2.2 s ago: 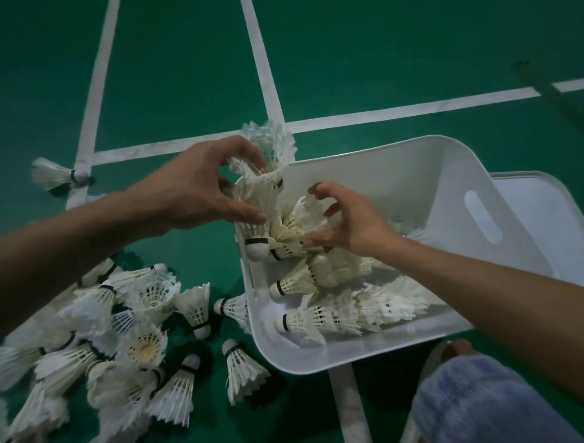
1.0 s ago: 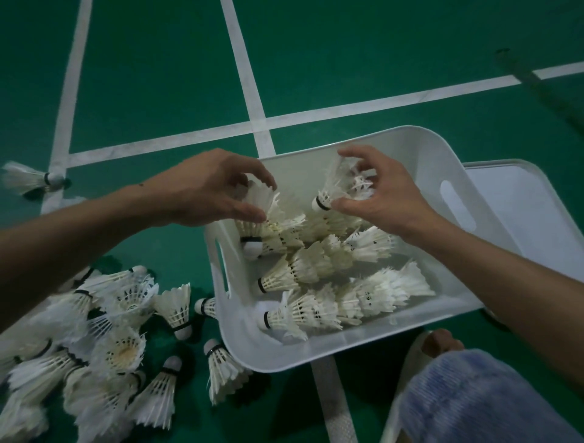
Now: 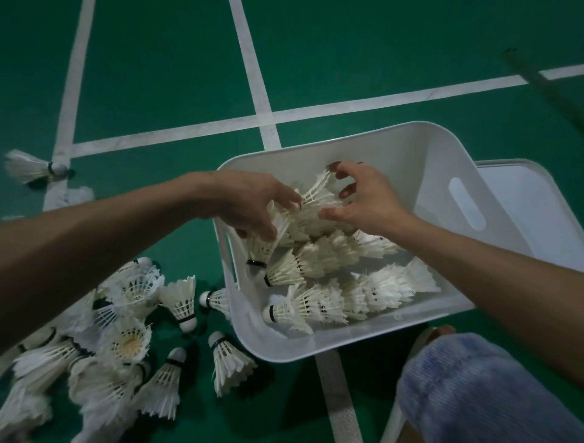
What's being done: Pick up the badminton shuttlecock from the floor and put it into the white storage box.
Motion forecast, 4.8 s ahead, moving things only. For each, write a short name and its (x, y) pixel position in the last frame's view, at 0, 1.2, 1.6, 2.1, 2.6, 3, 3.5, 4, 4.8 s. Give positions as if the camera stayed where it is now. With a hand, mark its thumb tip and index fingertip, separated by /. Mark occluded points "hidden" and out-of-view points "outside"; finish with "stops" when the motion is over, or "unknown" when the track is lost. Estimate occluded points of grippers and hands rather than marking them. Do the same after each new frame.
white feather shuttlecock: (316, 195) (309, 205) (317, 211) hidden hidden hidden hidden hidden hidden
white feather shuttlecock: (265, 239) (264, 241) (289, 229) (343, 202) (343, 188) (336, 193) (333, 194) (333, 193) (333, 199)
left hand: (277, 235)/(305, 197) (277, 232)/(302, 201) (296, 220)/(319, 199) (342, 207)/(357, 146) (278, 206)/(326, 177) (280, 202)/(328, 185) (292, 201)/(333, 178) (291, 200)/(333, 185) (280, 211)/(305, 176)
right hand: (314, 210)/(327, 163) (316, 222)/(317, 179) (329, 211)/(330, 170) (345, 217)/(338, 151) (337, 201)/(348, 167) (323, 210)/(335, 176) (330, 206)/(337, 174) (332, 207)/(337, 178) (337, 209)/(344, 166)

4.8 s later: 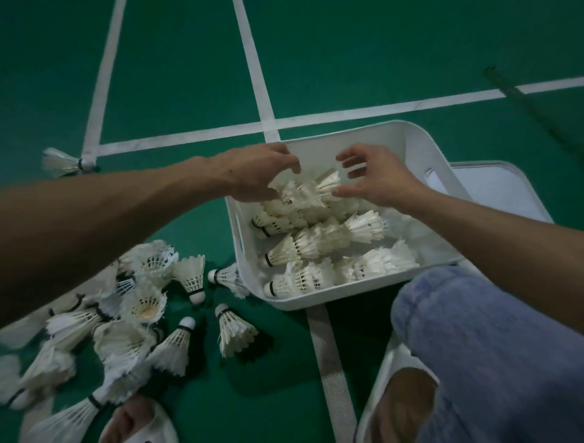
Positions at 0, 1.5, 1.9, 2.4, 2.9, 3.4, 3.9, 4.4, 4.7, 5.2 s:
white feather shuttlecock: (230, 279) (230, 279) (221, 277) (222, 295) (205, 273) (176, 228) (180, 177) (182, 179) (211, 153) (323, 128)
white feather shuttlecock: (234, 330) (234, 330) (230, 329) (234, 327) (207, 307) (162, 269) (156, 211) (155, 219) (151, 204) (237, 170)
white feather shuttlecock: (192, 278) (192, 278) (192, 278) (189, 309) (180, 272) (158, 246) (166, 223) (177, 195) (184, 176) (275, 161)
white feather shuttlecock: hidden hidden hidden hidden (151, 300) (133, 281) (160, 256) (233, 323) stops
white feather shuttlecock: hidden hidden hidden hidden hidden hidden hidden (169, 257) (174, 228) (213, 235)
left hand: (280, 194)/(302, 166) (176, 319)/(194, 259) (176, 295)/(193, 255) (175, 292)/(193, 267) (154, 271)/(161, 249) (126, 244)/(138, 229) (135, 197)/(156, 212) (161, 201)/(159, 197) (163, 183)/(140, 131) (265, 155)/(266, 135)
right hand: (329, 192)/(335, 158) (216, 335)/(210, 270) (216, 335)/(207, 269) (215, 337)/(213, 279) (193, 312)/(190, 262) (146, 271)/(156, 214) (140, 214)/(163, 162) (150, 213)/(165, 164) (185, 177)/(196, 133) (305, 151)/(320, 110)

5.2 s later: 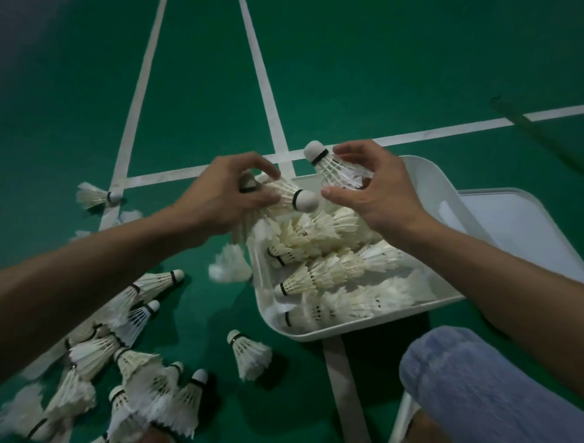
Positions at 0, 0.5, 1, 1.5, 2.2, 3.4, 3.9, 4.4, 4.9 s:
white feather shuttlecock: (336, 167) (383, 193) (384, 205) (351, 215) (344, 216) (339, 213) (343, 212) hidden hidden
white feather shuttlecock: (256, 208) (300, 242) (303, 244) (299, 240) (296, 242) (303, 238) (317, 242) (314, 249) hidden
white feather shuttlecock: (290, 195) (352, 229) (349, 232) (342, 226) (343, 227) (349, 228) (356, 228) (364, 208) (391, 211)
white feather shuttlecock: (230, 265) (219, 274) stops
white feather shuttlecock: hidden (285, 251) (286, 248) (283, 245) (278, 239) (285, 236) (300, 239) (298, 243) (301, 245)
left hand: (282, 194)/(283, 175) (329, 238)/(330, 204) (334, 242)/(336, 207) (330, 237)/(329, 206) (327, 234)/(335, 213) (336, 231)/(339, 211) (346, 228)/(339, 200) (341, 242)/(348, 202) (337, 243)/(351, 203)
right hand: (319, 190)/(332, 151) (376, 214)/(376, 178) (385, 219)/(381, 192) (352, 228)/(351, 196) (347, 231)/(346, 197) (334, 223)/(346, 191) (357, 210)/(356, 198) (374, 224)/(368, 205) (379, 211)/(393, 191)

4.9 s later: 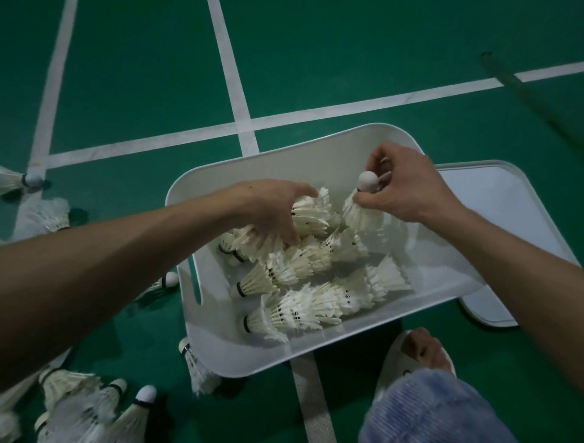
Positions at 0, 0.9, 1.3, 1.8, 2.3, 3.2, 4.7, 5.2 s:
white feather shuttlecock: (364, 203) (339, 196) (337, 197) (334, 196) (328, 194) (335, 196) hidden hidden
white feather shuttlecock: (258, 241) (257, 242) (257, 242) (257, 241) (258, 239) (319, 232) (325, 212) (336, 217)
left hand: (301, 239)/(319, 187) (297, 242)/(314, 184) (297, 241)/(314, 183) (297, 241)/(315, 184) (298, 239)/(315, 184) (328, 230)/(341, 186) (327, 223)/(332, 171) (317, 224)/(337, 179)
right hand: (351, 198)/(369, 173) (321, 221)/(341, 191) (331, 213)/(322, 189) (333, 207)/(336, 174) (334, 203)/(329, 167) (336, 200)/(338, 166) (322, 227)/(322, 169) (343, 227)/(329, 174)

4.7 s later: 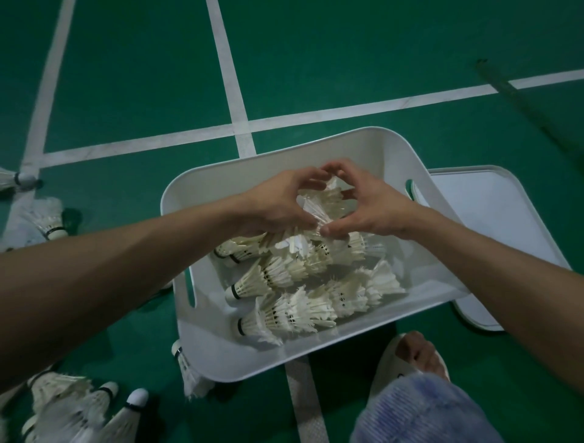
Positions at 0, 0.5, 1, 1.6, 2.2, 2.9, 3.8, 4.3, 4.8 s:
white feather shuttlecock: (295, 241) (286, 241) (280, 235) (278, 231) (276, 233) (277, 235) (272, 236) (248, 241) (223, 258)
white feather shuttlecock: (320, 215) (331, 220) (338, 216) (343, 203) (361, 190) (373, 182) (352, 184) (339, 192) (333, 193)
left hand: (322, 227)/(328, 174) (312, 227)/(332, 182) (307, 224)/(333, 179) (302, 218)/(340, 175) (298, 210)/(335, 174) (307, 211)/(348, 173) (302, 214)/(346, 174) (283, 215)/(311, 191) (249, 242)/(275, 230)
right hand: (317, 230)/(318, 171) (338, 230)/(325, 177) (347, 229)/(332, 176) (354, 222)/(342, 183) (358, 200)/(363, 179) (365, 189)/(370, 142) (348, 188)/(355, 166) (334, 202)/(342, 169) (331, 210)/(331, 172)

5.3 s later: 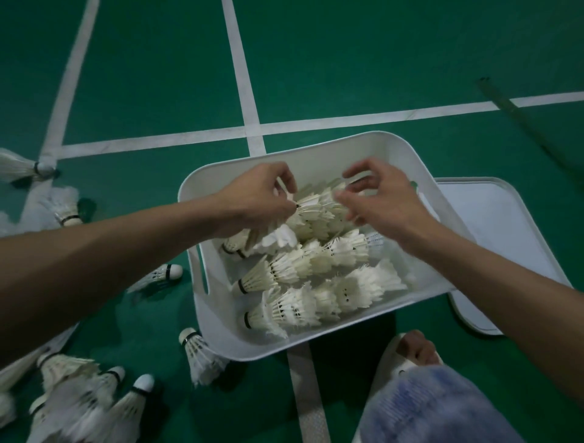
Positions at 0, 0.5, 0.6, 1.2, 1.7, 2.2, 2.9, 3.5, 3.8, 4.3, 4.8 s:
white feather shuttlecock: (276, 234) (278, 224) (272, 223) (254, 247) (260, 249) (252, 267) (242, 274) (249, 278) stops
white feather shuttlecock: (158, 276) (158, 276) (158, 276) (155, 272) (130, 221) (164, 206) (193, 210) (241, 224) (261, 243) (276, 258) (272, 258)
left hand: (290, 207)/(297, 192) (277, 181)/(269, 176) (235, 171)/(230, 164) (157, 294)/(171, 260) (148, 220)/(145, 205) (171, 182)/(179, 138) (201, 201)/(204, 157) (244, 229)/(210, 199) (204, 236)/(182, 221) (131, 431)/(131, 359) (111, 396)/(115, 328)
right hand: (331, 193)/(343, 174) (261, 247)/(276, 205) (265, 250)/(276, 209) (255, 269)/(253, 234) (264, 268)/(254, 233) (255, 276)/(245, 243) (247, 290)/(230, 246) (244, 254)/(248, 209) (258, 270)/(261, 225) (272, 279)/(273, 241) (270, 280)/(269, 238)

